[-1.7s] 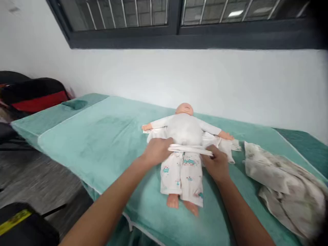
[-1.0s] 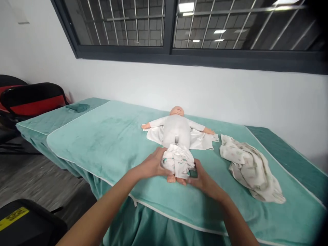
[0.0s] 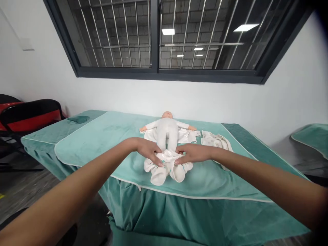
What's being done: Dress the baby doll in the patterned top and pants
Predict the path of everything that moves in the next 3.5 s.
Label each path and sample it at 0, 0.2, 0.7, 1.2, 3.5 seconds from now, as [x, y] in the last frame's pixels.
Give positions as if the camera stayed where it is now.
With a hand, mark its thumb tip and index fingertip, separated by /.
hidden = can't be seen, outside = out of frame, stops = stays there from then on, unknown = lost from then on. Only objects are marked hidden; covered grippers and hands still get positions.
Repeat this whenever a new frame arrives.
baby doll: [167, 128] [167, 128] [167, 128] [167, 128] [132, 119]
white pants with teal print: [168, 167] [166, 156] [161, 170] [147, 142] [141, 146]
left hand: [161, 167]/[161, 164] [161, 151]/[158, 150] [146, 123]/[158, 116] [130, 61]/[129, 58] [126, 123]/[125, 123]
right hand: [177, 164]/[179, 160] [174, 156]/[173, 149] [163, 128]/[159, 122] [124, 29]/[151, 55] [141, 114]/[143, 111]

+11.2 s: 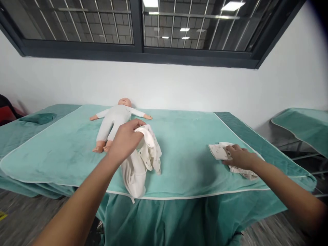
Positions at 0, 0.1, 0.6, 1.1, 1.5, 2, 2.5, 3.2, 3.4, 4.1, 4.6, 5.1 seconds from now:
cream patterned baby top: [141, 156] [143, 157] [169, 144] [165, 144] [172, 145] [170, 149] [167, 141] [169, 140] [169, 139] [173, 140] stops
left hand: [142, 132]/[147, 129] [151, 132]/[155, 131] [143, 132]/[149, 124] [138, 127]/[139, 124] [143, 126]/[143, 121] [163, 137]/[158, 131] [158, 127]/[152, 123] [162, 133]/[161, 128] [162, 133]/[160, 127] [154, 142]/[148, 131] stops

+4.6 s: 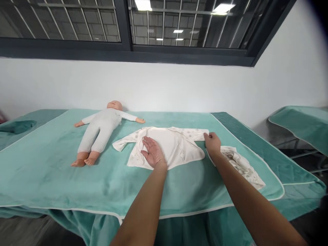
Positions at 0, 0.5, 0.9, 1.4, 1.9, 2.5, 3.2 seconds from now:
cream patterned baby top: [167, 146] [168, 146] [170, 146] [168, 148] [163, 148] [159, 151] [153, 151]
left hand: [147, 151]/[139, 140] [148, 150]/[139, 138] [148, 150]/[140, 139] [150, 148]/[139, 142] [147, 155]/[140, 143] [146, 159]/[147, 153] [126, 163]/[125, 157]
right hand: [204, 135]/[205, 138] [201, 134]/[200, 131] [196, 145]/[197, 145] [195, 155]/[194, 147] [155, 140]/[157, 133] [157, 139]/[161, 133] [162, 158]/[165, 149]

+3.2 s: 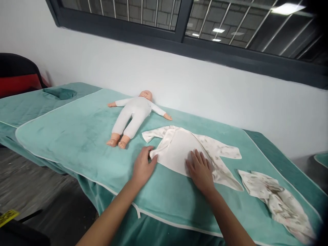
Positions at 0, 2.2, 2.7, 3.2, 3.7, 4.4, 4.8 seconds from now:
baby doll: [137, 109] [197, 149] [195, 149] [209, 152] [204, 153] [195, 145] [195, 145]
cream patterned baby top: [183, 151] [222, 166] [213, 164] [178, 152] [184, 150] [186, 149] [218, 161]
left hand: [155, 154]/[154, 148] [195, 150]/[188, 141] [176, 144]/[179, 139] [166, 128]/[164, 129] [192, 126]/[190, 127] [194, 126]/[192, 127] [195, 122]/[192, 125]
right hand: [189, 160]/[192, 151] [196, 121]/[200, 118] [163, 131]/[165, 128] [178, 131]/[179, 128] [176, 132]/[175, 132] [221, 140]/[218, 142] [203, 139]/[202, 137]

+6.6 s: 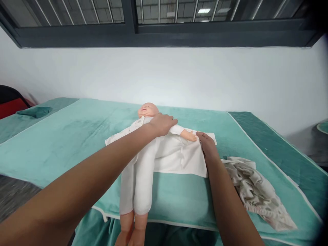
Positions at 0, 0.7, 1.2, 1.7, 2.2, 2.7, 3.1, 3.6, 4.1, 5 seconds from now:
baby doll: [143, 143] [146, 148] [146, 148] [147, 149] [153, 127] [149, 127] [152, 127] [152, 127] [152, 127] [159, 130]
cream patterned baby top: [174, 154] [170, 144] [154, 143] [151, 145] [155, 123] [154, 122] [155, 122] [158, 122] [157, 122] [156, 126]
left hand: [166, 129]/[172, 129] [170, 125]/[172, 125] [146, 124]/[148, 124] unknown
right hand: [196, 132]/[195, 136] [183, 156]/[176, 136] [145, 172]/[136, 166] [168, 143]/[168, 147] [168, 122]/[167, 118] [166, 143]/[172, 127] [168, 138]/[168, 136] [174, 137]/[175, 135] [173, 138]/[171, 131] [159, 110]/[163, 111]

